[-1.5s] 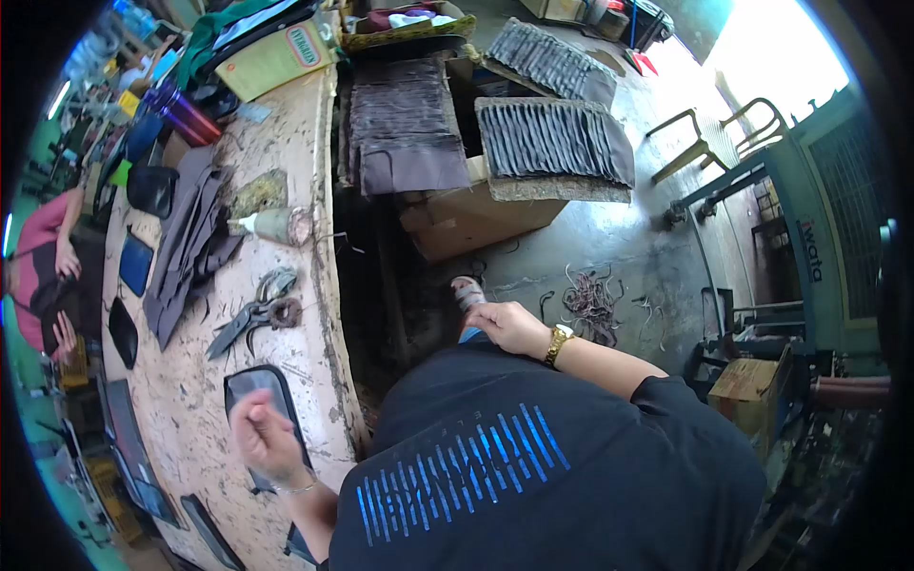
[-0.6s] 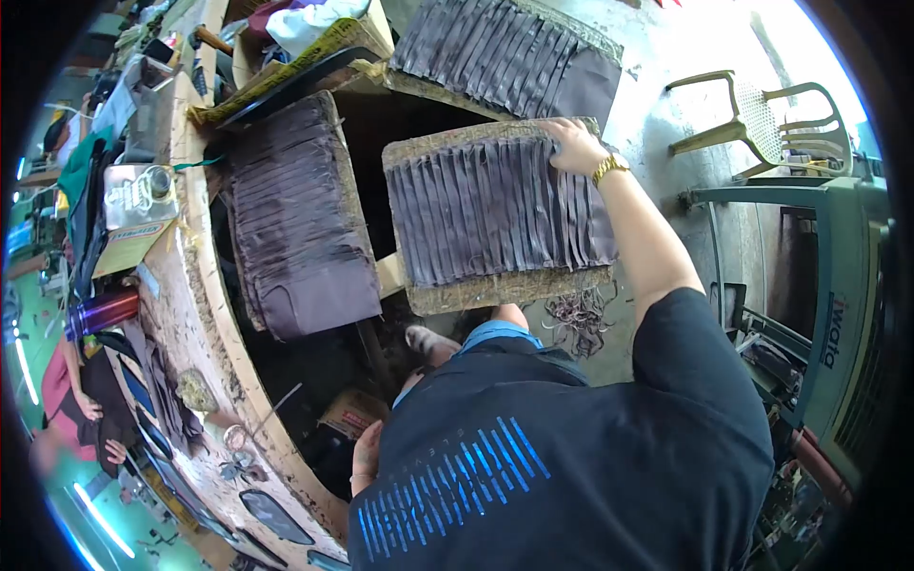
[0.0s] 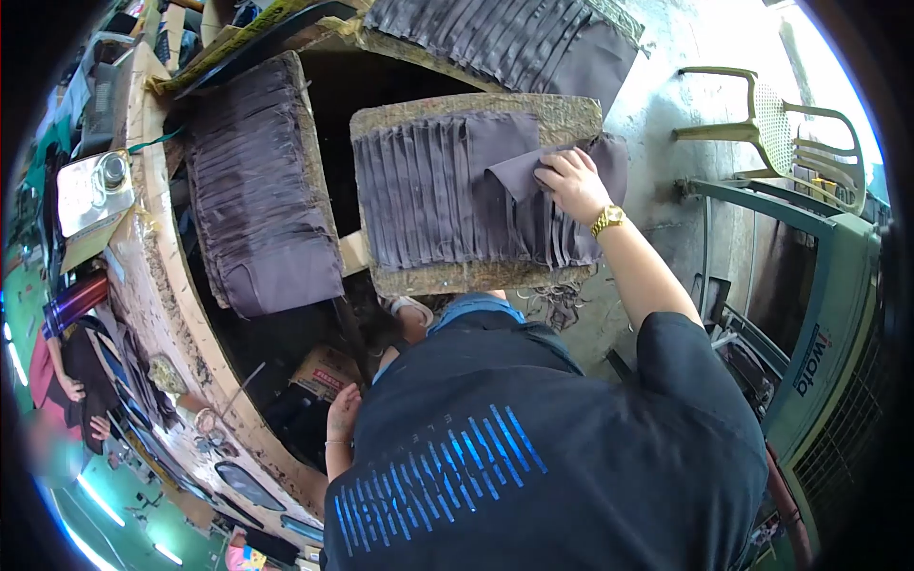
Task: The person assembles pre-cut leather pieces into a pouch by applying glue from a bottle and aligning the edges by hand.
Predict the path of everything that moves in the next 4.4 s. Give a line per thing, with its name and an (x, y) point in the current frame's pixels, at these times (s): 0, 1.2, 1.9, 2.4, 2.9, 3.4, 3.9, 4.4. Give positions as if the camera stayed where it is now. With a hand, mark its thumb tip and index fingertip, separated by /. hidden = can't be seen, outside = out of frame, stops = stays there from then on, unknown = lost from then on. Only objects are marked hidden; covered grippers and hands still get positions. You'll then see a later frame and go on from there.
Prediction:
bunch of gray-brown cut pieces: (500, 37) (500, 37) (500, 37) (500, 37) (500, 37) outside outside (483, 3)
left hand: (356, 395)/(354, 383) (369, 436)/(366, 427) (320, 419)/(318, 409) (347, 400)/(350, 391) (373, 388)/(370, 377) (393, 400)/(389, 391) (395, 406)/(390, 397) (350, 296)/(350, 276)
right hand: (554, 188)/(540, 174) (292, 186)/(311, 172) (287, 235)/(271, 228) (336, 163)/(347, 131) (390, 47)/(390, 15) (422, 3)/outside (428, 1)/(433, 1) (550, 4)/(564, 4)

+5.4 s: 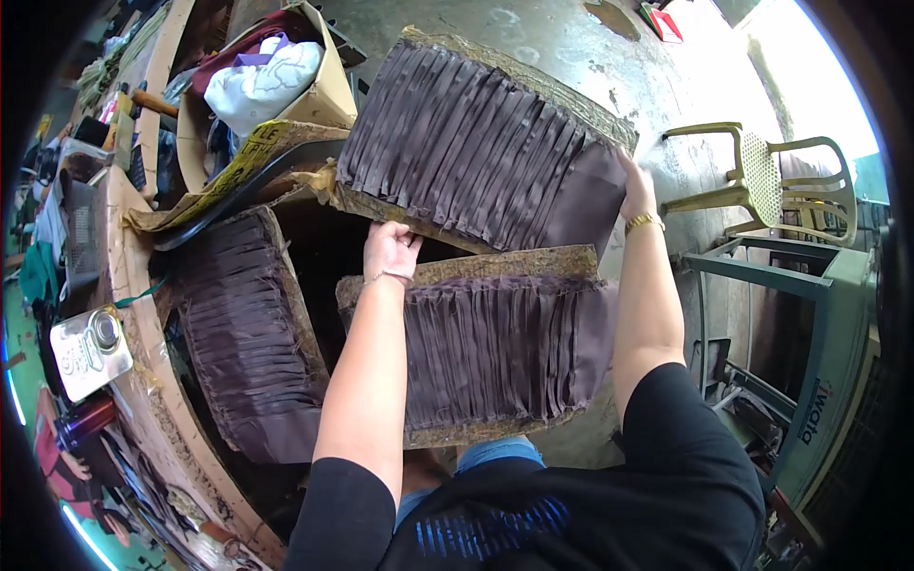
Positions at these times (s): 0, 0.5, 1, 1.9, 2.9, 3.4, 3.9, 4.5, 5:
glue-stained yellowish board: (483, 146) (490, 122) (487, 160) outside outside stops
bunch of gray-brown cut pieces: (483, 147) (488, 121) (481, 172) outside outside outside outside outside outside
left hand: (402, 222)/(398, 214) (405, 188)/(404, 189) (394, 345)/(381, 312) outside outside outside outside outside outside
right hand: (619, 147)/(622, 150) (624, 117)/(628, 110) (722, 177)/(706, 142) (197, 567)/(185, 554) outside outside outside outside outside

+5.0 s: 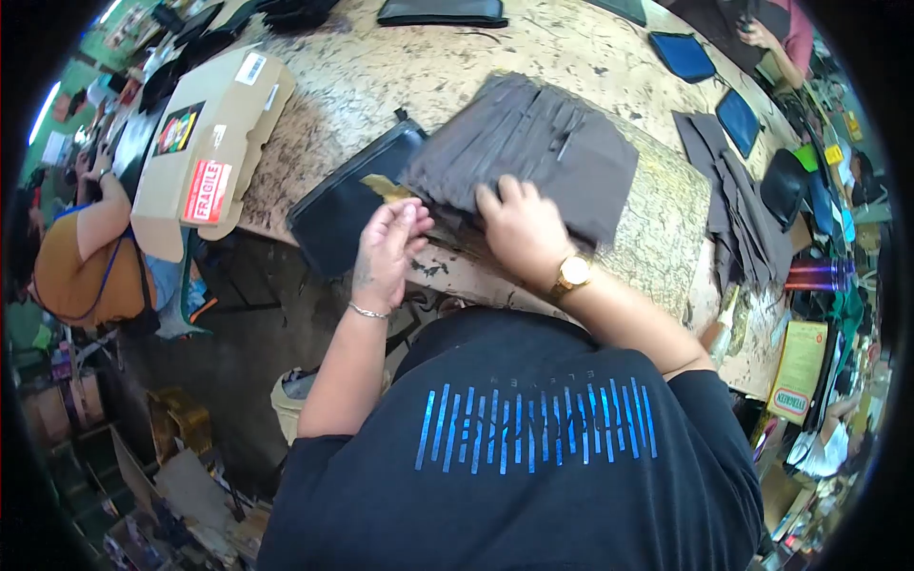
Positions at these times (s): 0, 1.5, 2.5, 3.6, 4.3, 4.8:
glue-stained yellowish board: (564, 200) (564, 200) (564, 200) (564, 200) (564, 200) (577, 215)
bunch of gray-brown cut pieces: (521, 160) (542, 148) (539, 158) (345, 4) (180, 139) (187, 125)
left hand: (408, 208)/(419, 204) (539, 193)/(526, 173) (514, 170)/(496, 125) outside (150, 194)/(137, 198) (160, 194)/(163, 186)
right hand: (494, 224)/(489, 194) (563, 216)/(564, 145) (513, 258)/(523, 206) (596, 226)/(617, 206) (617, 226)/(641, 205) (688, 247)/(702, 249)

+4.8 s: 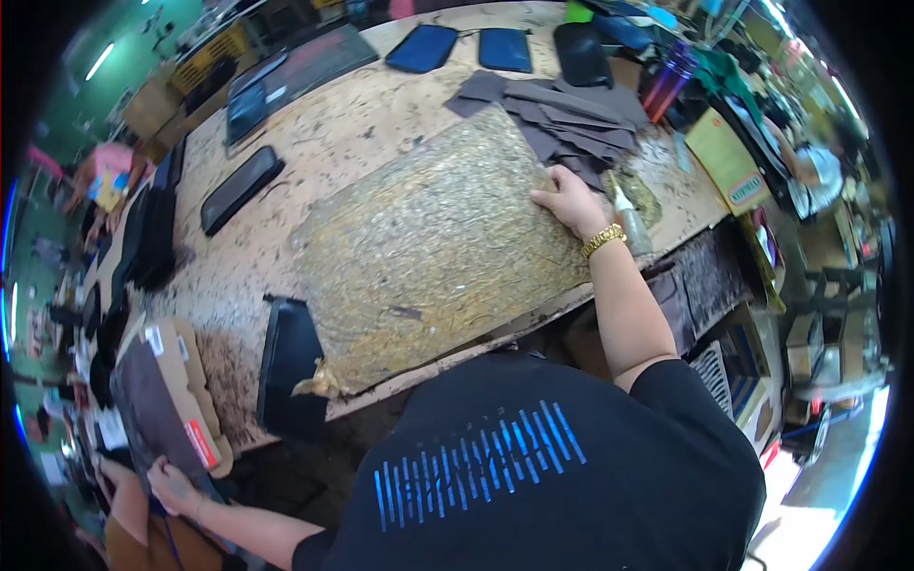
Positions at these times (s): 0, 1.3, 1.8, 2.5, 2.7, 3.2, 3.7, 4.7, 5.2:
glue-stained yellowish board: (440, 254) (415, 151) stops
brown pouch with black trim: hidden (421, 267) (437, 257) (445, 259) (452, 286) stops
left hand: (165, 466)/(163, 459) (351, 359)/(347, 350) (449, 231)/(444, 212) (461, 239)/(451, 224) (428, 280)/(411, 271) (465, 254)/(453, 251) (459, 257)/(452, 240) (459, 252)/(458, 249) (427, 273)/(417, 265)
right hand: (532, 194)/(547, 182) (507, 96)/(512, 80) (487, 213)/(484, 194) (481, 222)/(465, 211) (490, 241)/(479, 229) (476, 223)/(477, 230) (474, 223)/(484, 233) (461, 230)/(471, 239) (470, 241)/(459, 227)

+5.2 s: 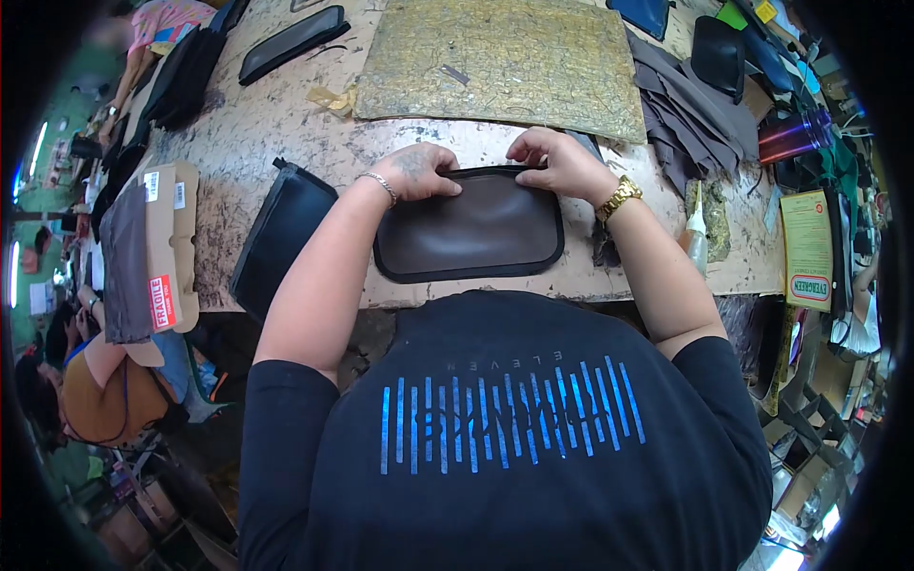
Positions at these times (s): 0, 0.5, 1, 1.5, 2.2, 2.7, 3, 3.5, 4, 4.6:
brown pouch with black trim: (470, 224) (466, 227) (466, 230) (464, 230) (465, 225) (454, 227) (452, 236) (331, 298) (431, 176) (413, 228)
left hand: (458, 194)/(451, 180) (476, 186)/(480, 171) (465, 191)/(475, 187) (464, 203)/(474, 190) (498, 186)/(491, 178) (459, 170)/(438, 183) (424, 211)/(421, 197) (335, 172)/(409, 93) (438, 143)/(439, 106) (388, 193)/(394, 180)
right hand: (520, 179)/(515, 159) (526, 176)/(525, 166) (537, 189)/(528, 184) (520, 187)/(513, 176) (528, 181)/(527, 169) (526, 184)/(530, 176) (515, 162)/(515, 152) (511, 176)/(474, 157) (437, 66)/(427, 52) (449, 157)/(452, 145)

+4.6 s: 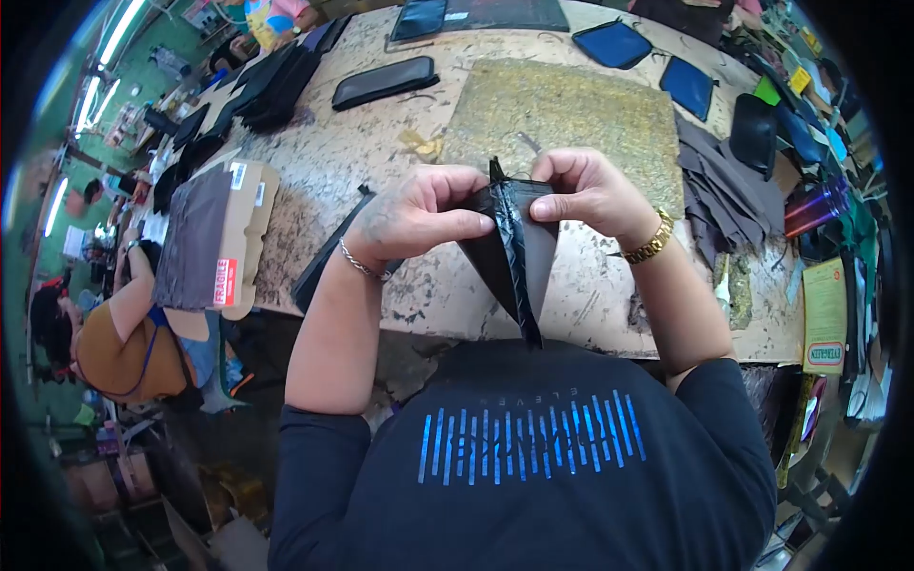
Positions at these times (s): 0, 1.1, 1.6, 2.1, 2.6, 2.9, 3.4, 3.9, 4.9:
brown pouch with black trim: (514, 250) (509, 268) (512, 267) (514, 271) (502, 273) (511, 272) (516, 272) (514, 276) (507, 305)
left hand: (488, 226)/(492, 218) (493, 252)/(497, 243) (499, 283)/(506, 281) (509, 298)/(509, 294) (494, 292)/(502, 273) (496, 275)/(513, 286) (515, 274)/(524, 283) (497, 289)/(486, 282) (452, 265)/(446, 269)
right hand: (536, 209)/(537, 200) (537, 226)/(518, 227) (539, 261)/(528, 252) (543, 290)/(544, 276) (535, 303)/(529, 279) (537, 259)/(536, 259) (548, 293)/(552, 278) (572, 279)/(553, 231) (520, 262)/(513, 264)

